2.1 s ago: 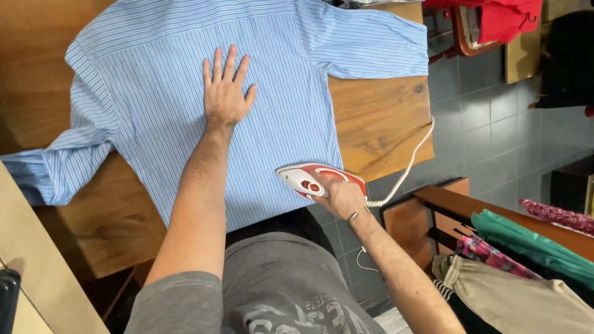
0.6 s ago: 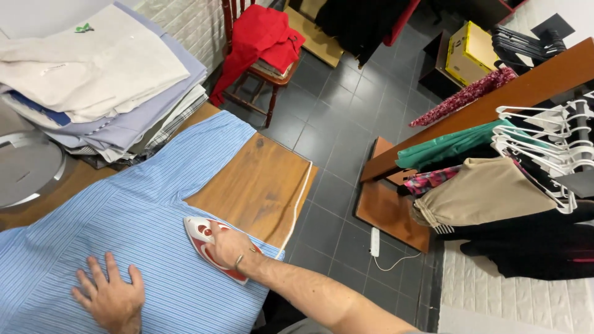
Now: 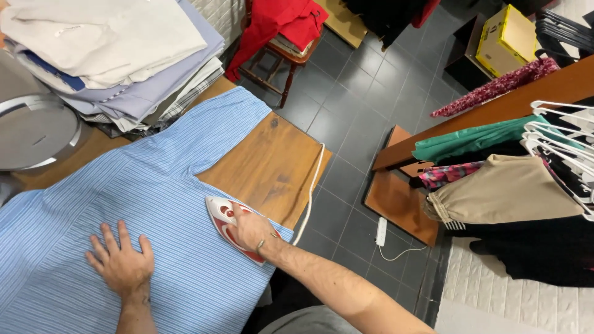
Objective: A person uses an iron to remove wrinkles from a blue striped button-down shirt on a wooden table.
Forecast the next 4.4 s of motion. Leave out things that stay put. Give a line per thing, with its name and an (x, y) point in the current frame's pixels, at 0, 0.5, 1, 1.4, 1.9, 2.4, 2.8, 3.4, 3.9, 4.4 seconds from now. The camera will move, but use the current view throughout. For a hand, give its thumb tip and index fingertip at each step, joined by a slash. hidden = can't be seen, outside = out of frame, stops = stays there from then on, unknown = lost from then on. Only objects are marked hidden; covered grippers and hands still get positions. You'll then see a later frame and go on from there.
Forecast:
red and white steam iron: (234, 227) (270, 250) (306, 265) (211, 247) (199, 264) (244, 267) (267, 272) (331, 269) (381, 228) (324, 129)
left hand: (142, 239)/(118, 223) (143, 239)/(120, 224) (145, 238)/(121, 225) (150, 270)/(129, 261) (189, 310)/(173, 298) (186, 312)/(172, 298) (186, 310)/(173, 296) (240, 311)/(222, 299) (259, 315)/(245, 302) (249, 327)/(245, 319)
right hand: (229, 225)/(234, 205) (267, 246)/(270, 222) (299, 266)/(304, 242) (215, 254)/(208, 228) (200, 271)/(186, 249) (250, 279)/(231, 262) (277, 284)/(257, 272) (336, 274)/(325, 253) (382, 228)/(372, 211) (337, 152)/(329, 113)

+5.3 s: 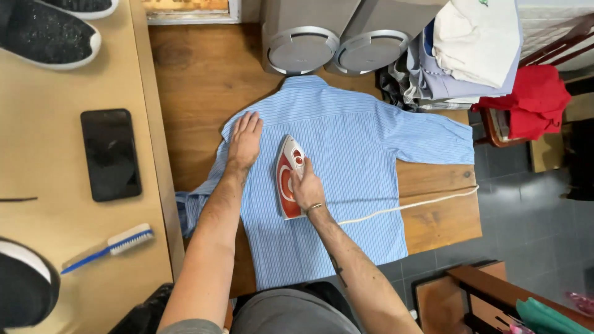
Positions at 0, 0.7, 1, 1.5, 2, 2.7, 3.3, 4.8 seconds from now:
red and white steam iron: (291, 178) (281, 136) (278, 138) (275, 143) (271, 145) (277, 211) (286, 237) (428, 316)
left hand: (255, 133)/(260, 120) (250, 126)/(252, 115) (246, 121)/(240, 111) (241, 111)/(239, 109) (240, 109)/(240, 107) (245, 117)/(248, 108) (265, 177)/(268, 154) (288, 248)/(286, 234)
right hand: (287, 172)/(300, 159) (278, 127)/(293, 118) (274, 130)/(290, 118) (274, 136)/(289, 126) (269, 141)/(280, 128) (276, 219)/(283, 195) (274, 248)/(275, 222) (431, 332)/(438, 305)

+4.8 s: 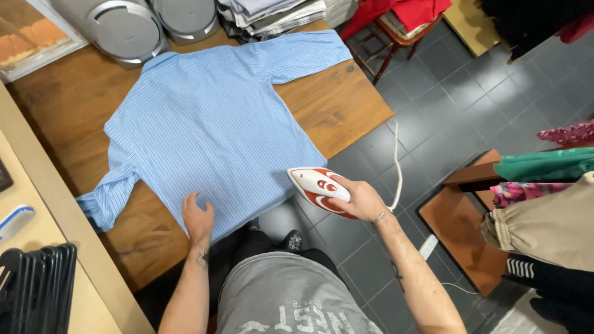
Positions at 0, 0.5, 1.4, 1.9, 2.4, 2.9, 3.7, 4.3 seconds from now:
red and white steam iron: (323, 190) (383, 176) (418, 4) (298, 41) (282, 53) (277, 54) (272, 55) (302, 46)
left hand: (206, 203)/(198, 192) (221, 164)/(214, 153) (278, 100)/(270, 88) (276, 92)/(268, 83) (271, 90)/(271, 91) (239, 64)/(226, 53) (233, 69)/(218, 58) (236, 68)/(219, 60)
right hand: (329, 201)/(329, 177) (384, 180)/(392, 164) (420, 16)/outside (302, 40)/(292, 30) (282, 53)/(278, 44) (274, 54)/(271, 44) (275, 52)/(272, 43) (308, 48)/(302, 39)

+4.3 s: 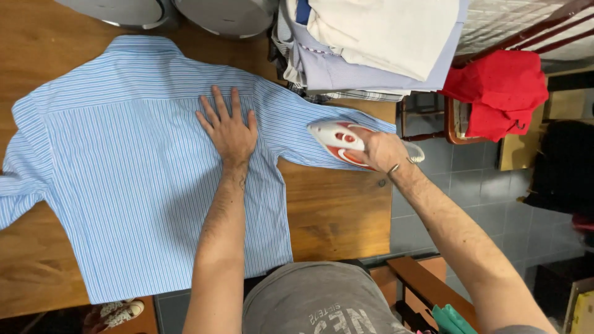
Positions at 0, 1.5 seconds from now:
red and white steam iron: (344, 143) (382, 226)
left hand: (252, 112)/(235, 89) (260, 230)/(262, 215)
right hand: (350, 154)/(350, 133) (395, 237)/(395, 225)

